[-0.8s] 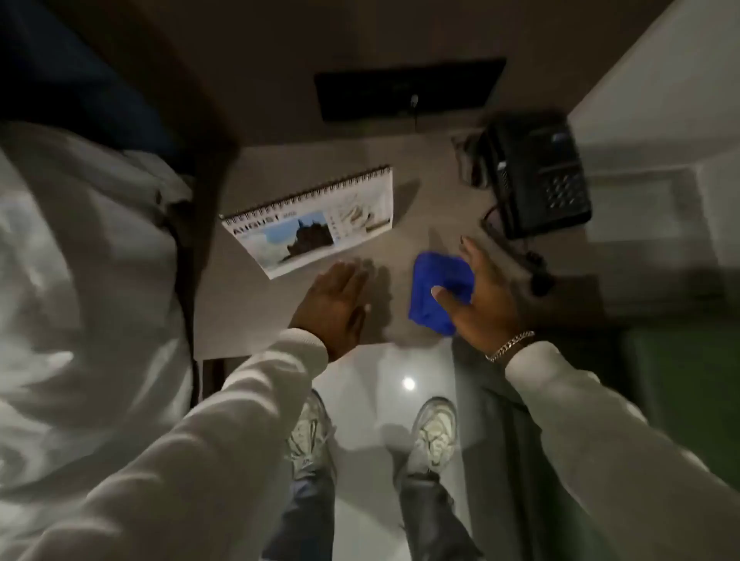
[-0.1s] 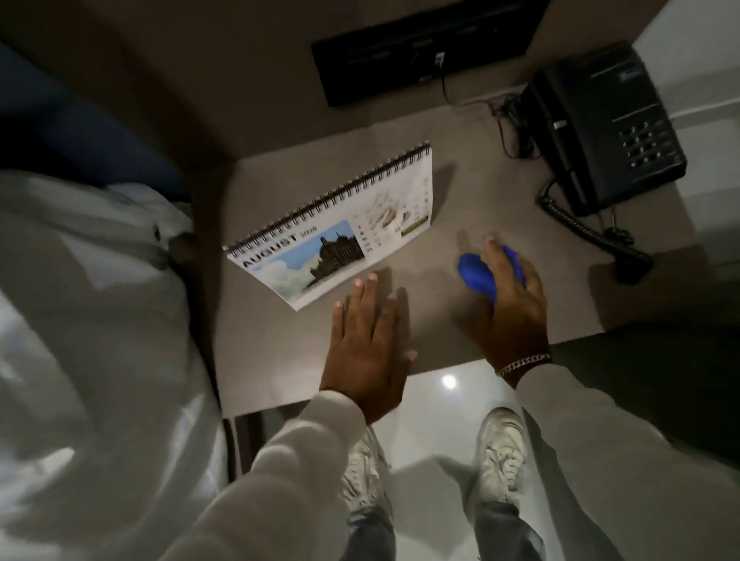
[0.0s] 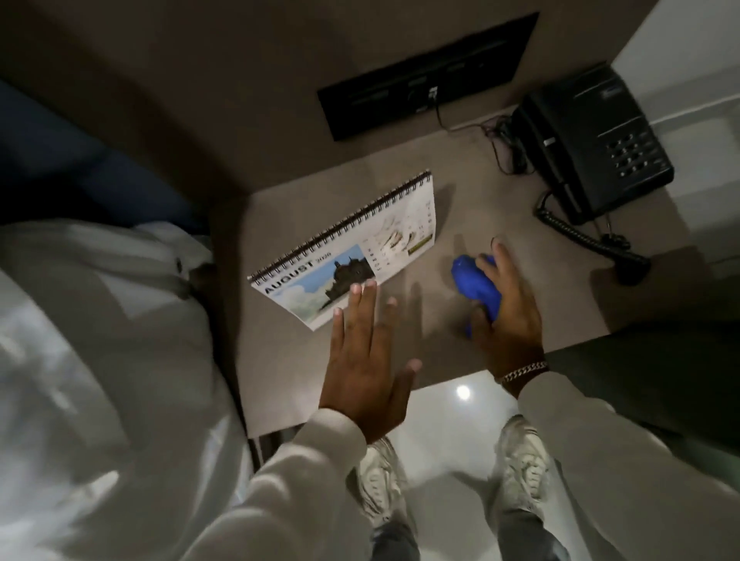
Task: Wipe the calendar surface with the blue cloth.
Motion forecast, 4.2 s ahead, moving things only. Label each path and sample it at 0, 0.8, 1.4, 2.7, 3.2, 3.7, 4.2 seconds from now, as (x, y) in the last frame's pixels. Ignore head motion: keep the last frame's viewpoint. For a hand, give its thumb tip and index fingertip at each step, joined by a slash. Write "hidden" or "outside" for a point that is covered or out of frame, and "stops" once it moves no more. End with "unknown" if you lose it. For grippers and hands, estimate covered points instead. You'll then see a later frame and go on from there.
blue cloth: (478, 287) (394, 254) (396, 247) (397, 243) (397, 246) (390, 247) (353, 285)
spiral-bound desk calendar: (351, 252) (358, 244) stops
left hand: (414, 360)/(389, 302) (366, 279)/(379, 186) (373, 276)/(378, 191) (366, 281)/(387, 200) (364, 286)/(388, 203) (365, 281)/(387, 201) (360, 276)/(376, 201)
right hand: (472, 295)/(496, 243) (393, 256)/(434, 232) (376, 245)/(415, 225) (379, 239)/(421, 218) (381, 241)/(417, 219) (375, 248)/(405, 227) (346, 285)/(375, 267)

